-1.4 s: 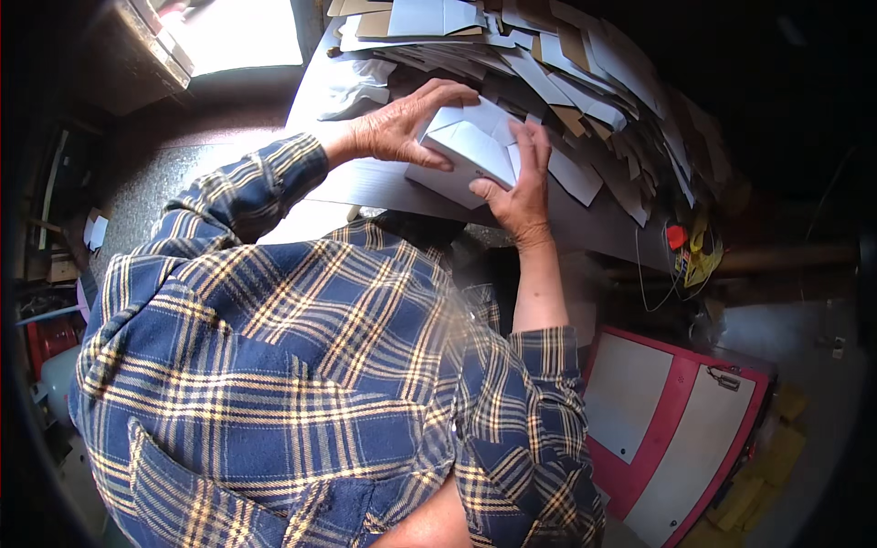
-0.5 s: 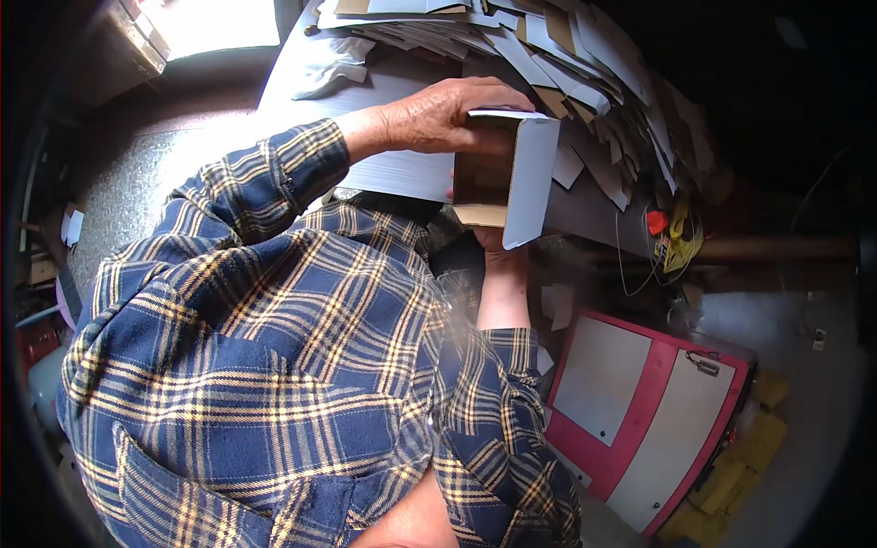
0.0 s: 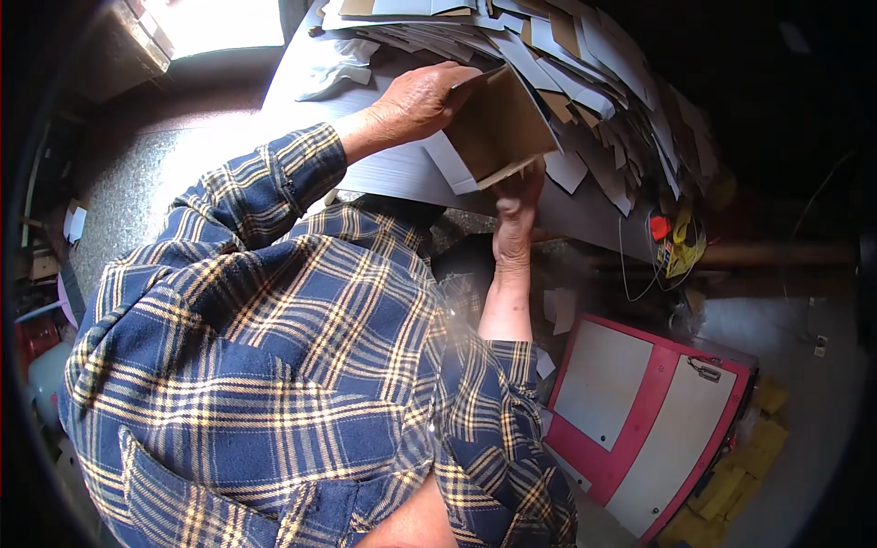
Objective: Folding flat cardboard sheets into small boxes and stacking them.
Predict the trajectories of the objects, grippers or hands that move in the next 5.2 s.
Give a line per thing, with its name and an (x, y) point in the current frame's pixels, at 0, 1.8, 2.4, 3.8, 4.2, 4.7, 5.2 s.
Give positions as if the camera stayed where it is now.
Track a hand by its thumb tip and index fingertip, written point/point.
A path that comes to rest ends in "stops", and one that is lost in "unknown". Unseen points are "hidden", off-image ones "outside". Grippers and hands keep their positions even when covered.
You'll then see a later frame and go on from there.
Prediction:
white cardboard box: hidden hidden (707, 131) (721, 122) (613, 149) (495, 125) (498, 128)
left hand: (472, 93)/(483, 79) (383, 120)/(394, 114) (383, 132)/(401, 121) (370, 152)/(391, 138) (406, 131)/(415, 110) (436, 87)/(447, 100) (441, 95)/(452, 91)
right hand: (515, 186)/(532, 151) (488, 435)/(487, 436) (660, 211)/(656, 198) (719, 159)/(727, 153) (619, 184)/(633, 169) (520, 156)/(542, 137) (520, 140)/(522, 126)

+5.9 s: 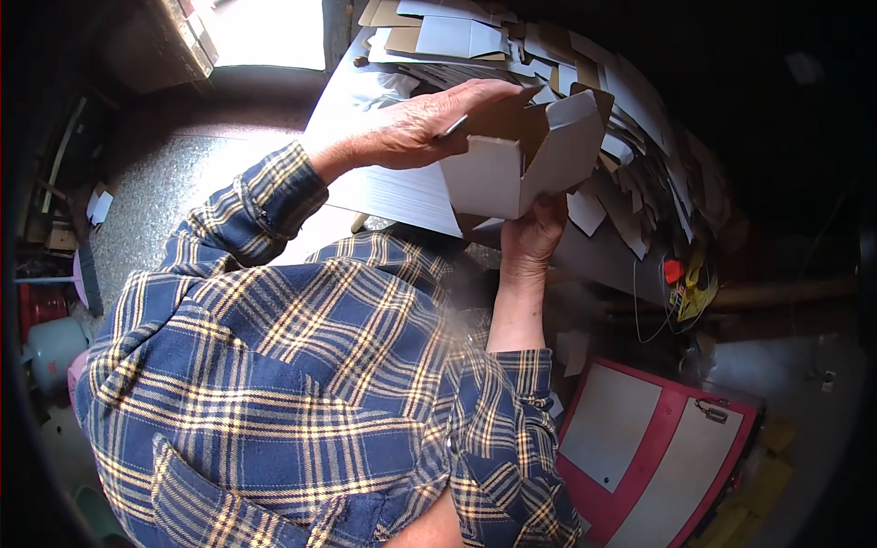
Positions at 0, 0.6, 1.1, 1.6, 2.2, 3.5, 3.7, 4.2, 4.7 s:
white cardboard box: (521, 158) (515, 165) (520, 173) (534, 181) (536, 176) (513, 158) (523, 166) (518, 173) (510, 171)
left hand: (474, 150)/(518, 90) (493, 174)/(539, 108) (517, 204)/(541, 132) (534, 163)/(545, 128) (536, 151)/(552, 109) (527, 106)/(540, 99) (547, 141)/(557, 113) (551, 152)/(551, 114) (536, 135)/(526, 121)
right hand: (541, 200)/(547, 159) (541, 187)/(531, 161) (513, 194)/(523, 179) (564, 200)/(551, 188) (559, 161)/(603, 143) (541, 153)/(549, 137) (554, 154)/(573, 134) (563, 152)/(593, 128) (554, 143)/(573, 137)

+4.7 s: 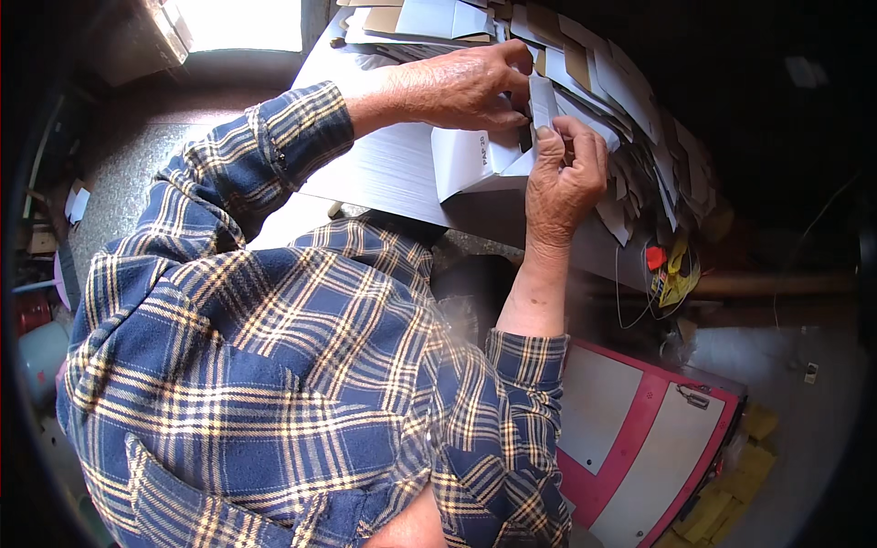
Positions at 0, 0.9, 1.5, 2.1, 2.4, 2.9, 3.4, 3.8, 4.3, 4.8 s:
white cardboard box: (491, 153) (482, 153) (476, 155) (484, 157) (488, 149) (470, 163) (445, 175) (470, 163) (455, 168) (428, 168)
left hand: (518, 117)/(508, 103) (507, 116)/(510, 103) (504, 129)/(508, 110) (508, 124)/(514, 99) (517, 118)/(518, 96) (515, 132)/(514, 110) (503, 134)/(512, 116) (504, 116)/(510, 98) (501, 117)/(505, 97) (442, 155)/(452, 93)
right hand: (537, 125)/(557, 120) (544, 126)/(561, 130) (536, 124)/(548, 113) (550, 121)/(552, 125) (552, 114)/(559, 119) (550, 131)/(555, 126) (542, 128)/(542, 130) (531, 132)/(544, 131) (528, 133)/(540, 133) (535, 155)/(534, 154)

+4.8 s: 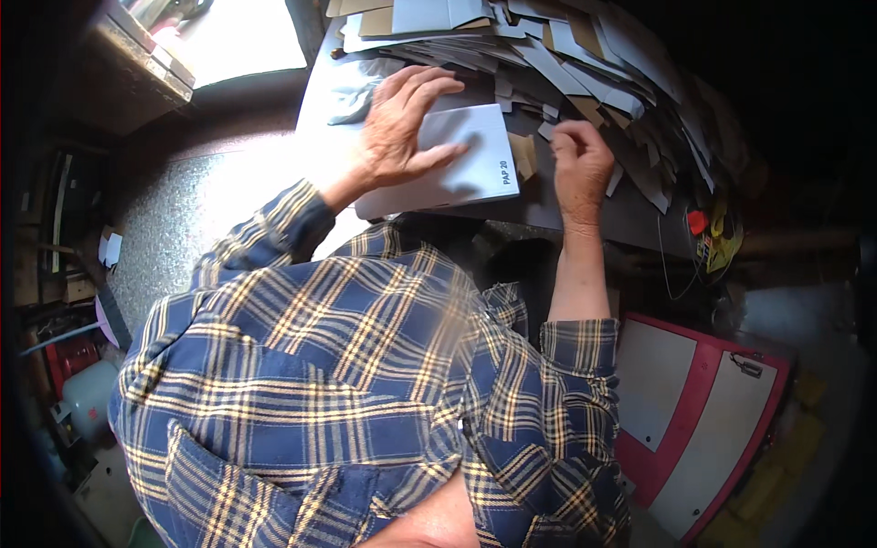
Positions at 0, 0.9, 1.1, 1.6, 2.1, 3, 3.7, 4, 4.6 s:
white cardboard box: (449, 160) (457, 169) (458, 164) (475, 156) (478, 138) (443, 148) (445, 145) (449, 148) (474, 132)
left hand: (461, 146)/(460, 83) (431, 225)/(452, 138) (427, 222)/(443, 133) (446, 218)/(464, 124) (464, 218)/(441, 114) (458, 95)/(441, 89) (447, 106)/(452, 91) (449, 109)/(451, 93) (460, 113)/(449, 98)
right hand: (556, 133)/(555, 132) (517, 149)/(522, 133) (517, 160)/(516, 130) (519, 155)/(534, 114) (516, 128)/(529, 86) (497, 114)/(506, 47) (488, 103)/(495, 80) (495, 98)/(496, 85) (476, 92)/(490, 70)

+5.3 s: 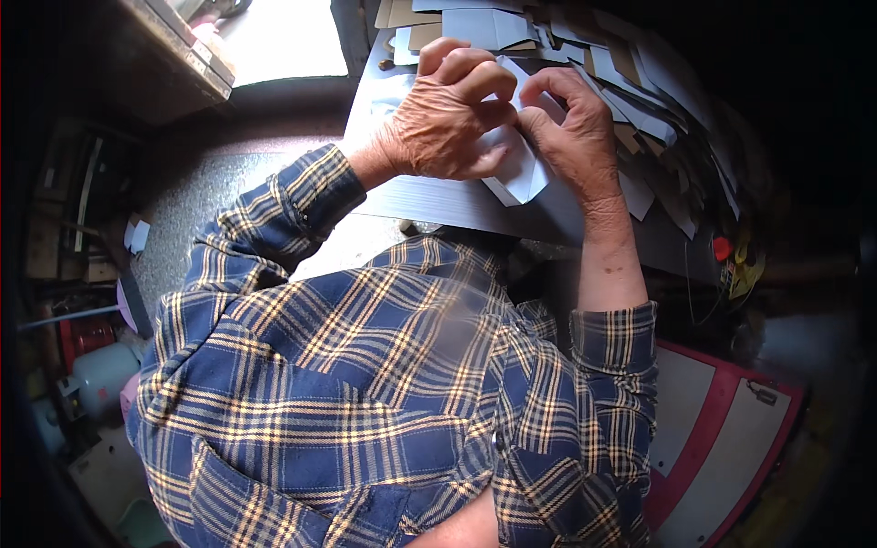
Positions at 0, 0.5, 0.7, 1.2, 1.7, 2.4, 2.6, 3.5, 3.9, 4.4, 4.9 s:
white cardboard box: (510, 148) (519, 144) (509, 142) (513, 134) (538, 141) (581, 181) (586, 185) (551, 149) (566, 159) (584, 349) hidden
left hand: (502, 146)/(501, 115) (507, 129)/(514, 91) (513, 138)/(524, 68) (496, 174)/(530, 69) (537, 157)/(543, 68) (553, 190)/(579, 117) (553, 128)/(570, 111) (498, 125)/(483, 126) (513, 129)/(497, 141) (455, 110)/(457, 107) (445, 117)/(454, 114)
right hand: (526, 110)/(531, 95) (534, 117)/(539, 104) (531, 114)/(535, 101) (545, 113)/(551, 102) (526, 180)/(619, 118) (649, 197)/(612, 166) (606, 195)/(586, 170) (521, 211)/(599, 159) (541, 206)/(615, 172) (587, 367)/(592, 365) (492, 426)/(496, 422)

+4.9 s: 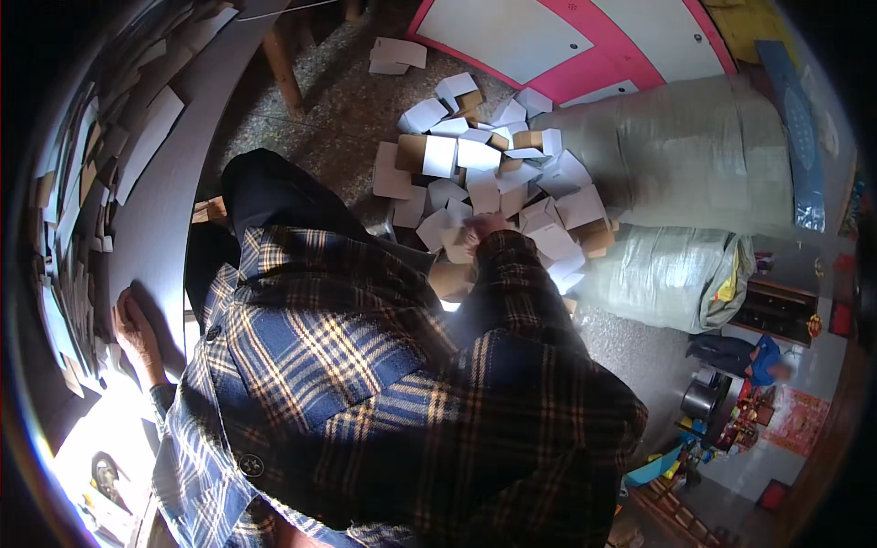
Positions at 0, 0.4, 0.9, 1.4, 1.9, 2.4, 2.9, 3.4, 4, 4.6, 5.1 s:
white cardboard box: hidden hidden hidden hidden hidden (146, 210) (138, 245) (85, 292) (95, 338) (110, 327) (113, 327)
left hand: (127, 300)/(126, 288) (124, 313)/(119, 302) (126, 299)/(125, 291) (132, 290)/(130, 283) (133, 293)/(131, 286) (65, 295)/(70, 276) (114, 282)/(115, 277) (71, 316)/(69, 315) (48, 346)/(56, 361) (62, 360)/(66, 378) (72, 308)/(72, 322)
right hand: (472, 233)/(470, 226) (502, 184)/(503, 182) (300, 87)/(290, 87) unknown

